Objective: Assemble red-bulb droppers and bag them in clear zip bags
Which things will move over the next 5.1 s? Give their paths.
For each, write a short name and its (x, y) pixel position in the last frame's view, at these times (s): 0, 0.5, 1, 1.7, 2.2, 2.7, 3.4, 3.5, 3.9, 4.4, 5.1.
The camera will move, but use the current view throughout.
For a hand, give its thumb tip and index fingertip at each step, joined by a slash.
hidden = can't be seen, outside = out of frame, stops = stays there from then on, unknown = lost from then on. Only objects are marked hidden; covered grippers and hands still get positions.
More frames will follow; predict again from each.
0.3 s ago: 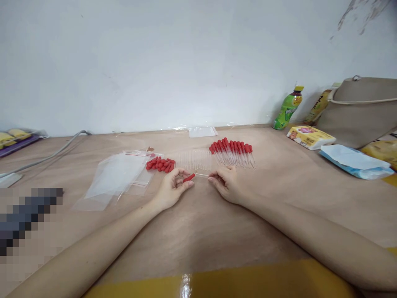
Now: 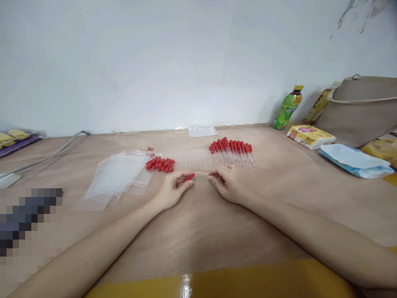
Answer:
red rubber bulb: (189, 177) (190, 179) (191, 185) (192, 188) (206, 153) (216, 146) hidden hidden hidden hidden hidden
clear dropper tube: (203, 175) (202, 180) (203, 183) (202, 187) (217, 157) hidden hidden hidden hidden hidden hidden
red rubber bulb: hidden hidden hidden hidden hidden hidden hidden hidden (160, 159) (172, 169) (191, 185)
clear dropper tube: hidden hidden hidden hidden hidden hidden hidden hidden (207, 159) (219, 156) (212, 170)
left hand: (194, 182)/(194, 178) (193, 183)/(196, 182) (196, 187)/(199, 187) (197, 190)/(200, 189) (193, 185)/(194, 168) (194, 185)/(195, 183) (193, 185)/(194, 183) (191, 183)/(192, 181) (170, 158)/(169, 157) unknown
right hand: (210, 178)/(210, 179) (208, 182)/(207, 184) (210, 181)/(209, 183) (204, 185)/(209, 191) (223, 157)/(223, 163) (221, 149)/(224, 154) (211, 157)/(215, 161) (212, 158)/(214, 160) (210, 156)/(212, 161) (223, 163)/(225, 166) (221, 175)/(214, 171)

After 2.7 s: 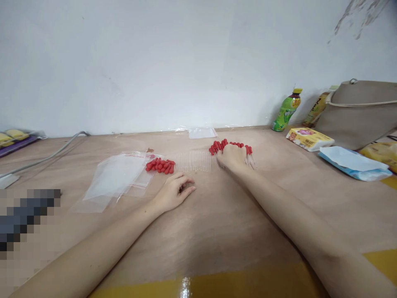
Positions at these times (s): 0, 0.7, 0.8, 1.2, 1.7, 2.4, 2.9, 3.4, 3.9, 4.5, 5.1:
red rubber bulb: hidden hidden hidden (160, 161) (172, 171) (192, 186) (193, 182) (193, 181) (194, 187) (193, 192) (221, 152)
clear dropper tube: hidden hidden hidden (207, 161) (219, 158) (212, 171) (206, 182) (204, 183) (205, 187) (204, 191) (229, 161)
left hand: (194, 187)/(195, 185) (193, 186)/(194, 185) (191, 184)/(192, 182) (171, 159)/(169, 159) unknown
right hand: (221, 151)/(224, 156) (212, 159)/(215, 162) (212, 159)/(214, 162) (210, 158)/(212, 162) (223, 165)/(225, 168) (221, 176)/(214, 173) (215, 185)/(212, 184) (213, 186)/(209, 185) (213, 185)/(208, 187) (209, 189)/(210, 194) (229, 162)/(228, 167)

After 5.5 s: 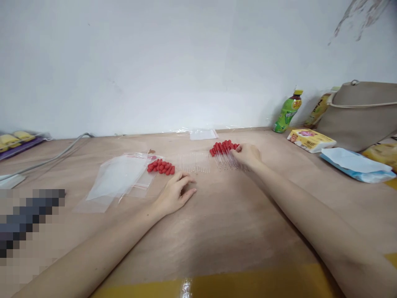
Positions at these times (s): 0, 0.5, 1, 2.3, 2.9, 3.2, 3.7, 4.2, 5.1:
red rubber bulb: hidden hidden (158, 165) (195, 184) (195, 189) (195, 191) (195, 192) (211, 164) hidden
clear dropper tube: hidden hidden (206, 165) (208, 183) (207, 188) (206, 190) (206, 191) (221, 170) hidden
left hand: (193, 189)/(197, 184) (180, 172)/(178, 170) (166, 161)/(163, 164) (198, 185)/(199, 187) (198, 190)/(201, 192) (199, 194)/(201, 193) (200, 195)/(202, 194) (193, 188)/(196, 174) (194, 189)/(195, 188)
right hand: (233, 150)/(236, 155) (208, 160)/(212, 162) (208, 160)/(210, 161) (217, 185)/(214, 186) (214, 188)/(211, 190) (213, 189)/(210, 192) (209, 190)/(212, 197) (223, 171)/(222, 176) (218, 157)/(219, 161)

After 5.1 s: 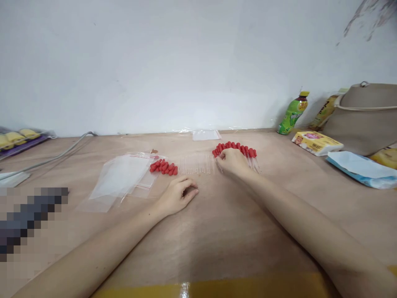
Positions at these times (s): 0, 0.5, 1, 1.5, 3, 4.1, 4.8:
red rubber bulb: hidden (166, 168) (185, 168) (198, 190) (195, 190) (247, 153) hidden
clear dropper tube: hidden (210, 166) (218, 176) (210, 181) (207, 190) hidden hidden
left hand: (196, 190)/(197, 190) (173, 167)/(168, 167) (182, 173)/(184, 172) (201, 191)/(202, 191) (200, 193)/(201, 191) (197, 189)/(199, 190) (167, 171)/(168, 164)
right hand: (221, 158)/(222, 162) (213, 163)/(214, 163) (226, 178)/(224, 178) (218, 185)/(216, 185) (212, 187)/(214, 192) (243, 154)/(244, 157) (208, 162)/(212, 166)

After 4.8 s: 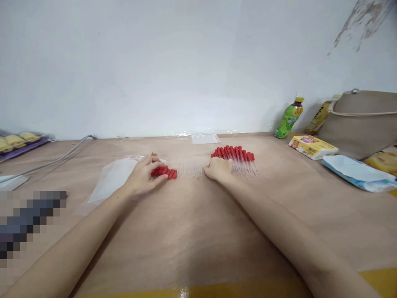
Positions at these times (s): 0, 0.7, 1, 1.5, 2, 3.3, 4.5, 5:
red rubber bulb: hidden (172, 170) (195, 194) (196, 193) (197, 188) (196, 197) (229, 154) (228, 152)
clear dropper tube: (204, 170) (212, 159) (224, 171) (213, 183) (208, 190) (207, 196) (237, 161) hidden
left hand: (167, 174)/(167, 167) (176, 171)/(179, 170) (192, 193)/(201, 190) (199, 193)/(200, 195) (199, 190)/(200, 192) (201, 200)/(201, 199) (193, 190)/(192, 191) (194, 191)/(193, 191)
right hand: (207, 166)/(211, 169) (215, 160)/(217, 166) (228, 173)/(225, 172) (223, 187)/(220, 189) (217, 193)/(217, 195) (212, 195)/(218, 204) (232, 158)/(234, 163) (226, 156)/(230, 160)

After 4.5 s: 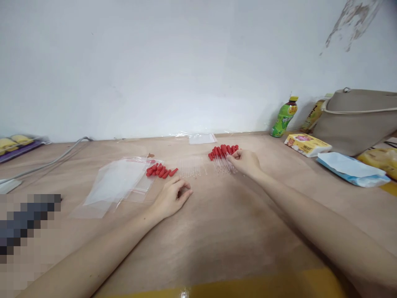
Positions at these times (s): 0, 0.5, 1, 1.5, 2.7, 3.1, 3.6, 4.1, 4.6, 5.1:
red rubber bulb: (174, 171) (174, 171) (174, 171) (174, 172) (193, 186) (194, 193) (194, 198) (193, 194) (223, 152) (221, 149)
clear dropper tube: hidden hidden hidden (201, 169) (205, 186) (205, 193) (205, 197) (203, 193) (230, 160) hidden
left hand: (191, 190)/(190, 191) (191, 191)/(191, 191) (175, 172)/(173, 170) (174, 173)/(174, 172) (197, 189)/(199, 189) (197, 194)/(200, 197) (199, 200)/(200, 201) (197, 196)/(200, 193) (195, 191)/(196, 189) (194, 191)/(196, 192)
right hand: (229, 157)/(232, 162) (223, 155)/(227, 160) (207, 162)/(211, 165) (206, 165)/(208, 168) (212, 192)/(207, 188) (211, 194)/(205, 193) (212, 195)/(207, 197) (207, 195)/(206, 199) (225, 158)/(228, 165) (219, 150)/(223, 156)

